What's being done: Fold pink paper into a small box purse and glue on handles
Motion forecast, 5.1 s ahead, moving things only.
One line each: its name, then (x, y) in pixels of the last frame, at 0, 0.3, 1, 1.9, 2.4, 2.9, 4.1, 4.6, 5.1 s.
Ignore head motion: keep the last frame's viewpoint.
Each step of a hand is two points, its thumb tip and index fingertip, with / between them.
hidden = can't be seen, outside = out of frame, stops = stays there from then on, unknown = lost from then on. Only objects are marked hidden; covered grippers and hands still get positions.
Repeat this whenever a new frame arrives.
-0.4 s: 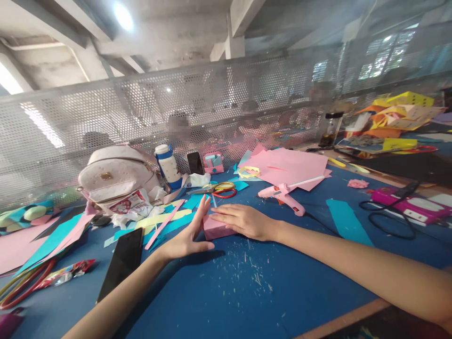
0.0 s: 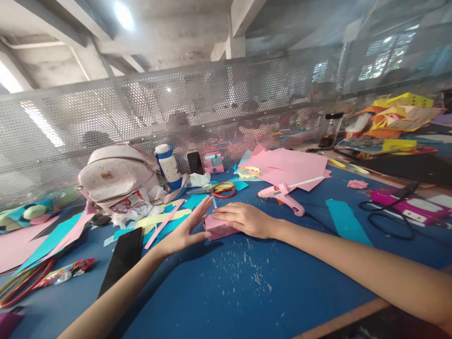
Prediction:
pink paper box purse: (220, 228) (220, 228) (223, 229) (222, 234) (222, 235) (222, 234) (232, 232) (228, 235) (226, 233)
left hand: (211, 234)/(212, 201) (210, 230)/(210, 222) (209, 235)/(212, 218) (213, 239)/(216, 221) (214, 242)/(217, 225) (214, 244)/(217, 226) (224, 245)/(235, 223) (218, 243)/(230, 221) (220, 255)/(226, 224)
right hand: (227, 224)/(212, 217) (227, 224)/(212, 216) (227, 223)/(214, 209) (227, 229)/(213, 216) (227, 229)/(213, 217) (227, 229)/(213, 217) (230, 225)/(217, 210) (231, 223)/(218, 214) (231, 216)/(221, 209)

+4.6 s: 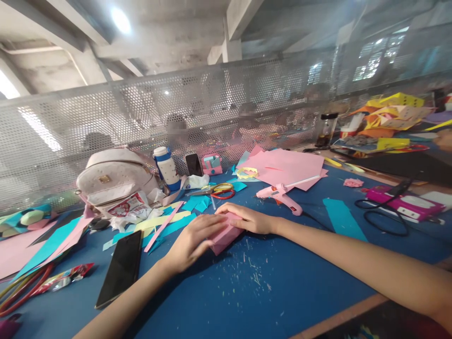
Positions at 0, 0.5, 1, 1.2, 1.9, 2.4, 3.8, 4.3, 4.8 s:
pink paper box purse: (227, 235) (225, 234) (233, 235) (232, 234) (217, 228) (214, 226) stops
pink paper handle strip: (163, 226) (163, 226) (163, 226) (163, 226) (163, 226) (163, 226) (167, 225) (205, 212) (210, 216)
left hand: (216, 243)/(228, 222) (219, 256)/(225, 225) (227, 256)/(241, 238) (231, 257)/(238, 237) (206, 230)/(220, 222) (207, 229)/(212, 210) (173, 220)/(166, 223) (195, 213)/(200, 214) (197, 211)/(200, 212)
right hand: (229, 223)/(216, 215) (229, 217)/(220, 210) (235, 218)/(219, 218) (232, 217)/(218, 219) (225, 219)/(212, 211) (226, 222)/(213, 207) (230, 212)/(217, 201) (225, 217)/(211, 208) (224, 215)/(223, 216)

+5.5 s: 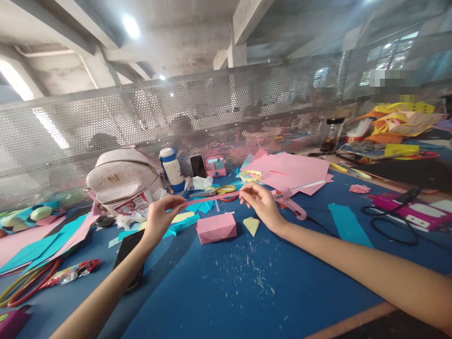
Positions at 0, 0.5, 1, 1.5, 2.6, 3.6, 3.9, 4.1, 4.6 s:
left hand: (186, 205)/(185, 203) (190, 209)/(187, 210) (194, 210)/(194, 208) (191, 215)/(189, 217) (194, 219)/(197, 215) (196, 224)/(195, 222) (195, 222)/(193, 221) (194, 221)/(191, 222) (198, 228)/(200, 222)
right hand: (241, 192)/(242, 193) (236, 201)/(238, 201) (232, 205)/(230, 202) (233, 212)/(233, 212) (234, 211)/(236, 211) stops

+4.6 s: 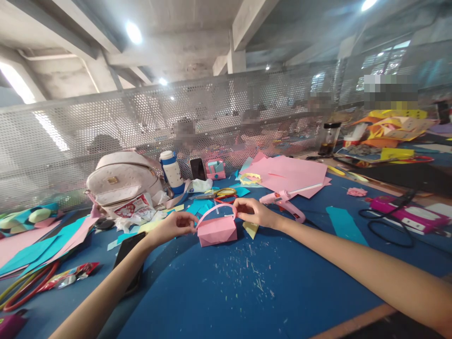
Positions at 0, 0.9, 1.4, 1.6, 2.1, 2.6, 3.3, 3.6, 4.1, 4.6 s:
left hand: (198, 230)/(199, 225) (197, 231)/(195, 229) (197, 227)/(195, 225) (197, 226)/(195, 223) (198, 224)/(195, 222) (200, 224)/(195, 221) (200, 217)/(195, 216) (201, 217)/(197, 216) (199, 222)/(194, 223) (200, 225)/(195, 223)

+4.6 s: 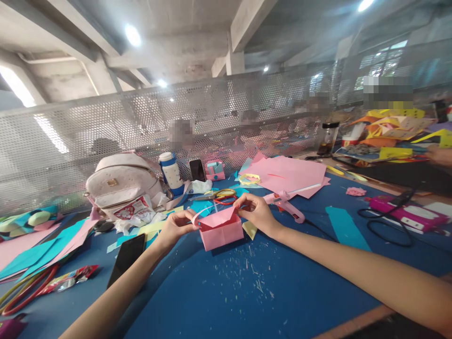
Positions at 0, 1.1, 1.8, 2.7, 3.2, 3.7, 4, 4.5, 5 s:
pink paper box purse: (221, 231) (220, 239) (231, 255) (239, 258) (239, 258) (233, 262) stops
pink paper handle strip: (212, 206) (213, 207) (198, 216) (197, 221) (204, 220) (209, 215) (208, 224) (202, 219) (203, 223)
pink hot glue gun: (282, 202) (282, 202) (282, 202) (282, 202) (282, 202) (282, 202) (282, 202) (280, 201) (271, 190)
right hand: (233, 210)/(237, 208) (228, 223)/(227, 209) (212, 217)/(203, 221) (206, 225)/(212, 225) (212, 222)/(214, 225) (211, 214)/(214, 218) (212, 225)/(213, 226) (290, 213)/(305, 220) (272, 201)/(273, 202)

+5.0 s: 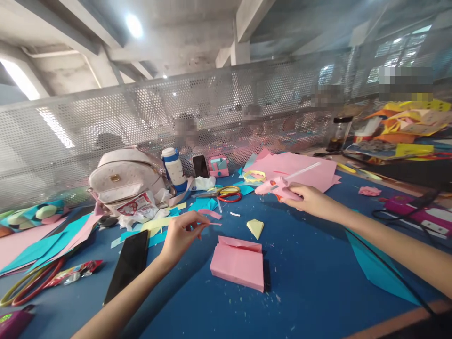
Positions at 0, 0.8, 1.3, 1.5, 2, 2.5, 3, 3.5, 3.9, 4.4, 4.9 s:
pink paper box purse: (238, 263) (238, 263) (238, 263) (238, 263) (238, 263) (238, 263) (238, 263) (241, 244) (246, 234) stops
pink paper handle strip: (206, 222) (205, 223) (204, 223) (201, 221) (190, 214) (192, 214) (199, 215) (203, 216) (213, 227) stops
pink hot glue gun: (278, 188) (254, 212) (253, 210) (251, 214) (271, 193) (289, 197) stops
left hand: (207, 223)/(209, 226) (206, 230)/(212, 230) (205, 229)/(211, 230) (205, 228)/(209, 230) (201, 222)/(205, 225) (200, 217)/(206, 218) (199, 216)/(207, 216) (200, 216)/(204, 216) (213, 224)/(215, 227) stops
right hand: (279, 201)/(280, 201) (260, 221)/(265, 233) (258, 219)/(273, 230) (259, 224)/(265, 233) (270, 200)/(270, 208) (289, 207)/(288, 206) (257, 250)/(250, 236) (248, 222)/(236, 223) (254, 214)/(243, 215) (251, 218)/(239, 217) (252, 218)/(239, 217)

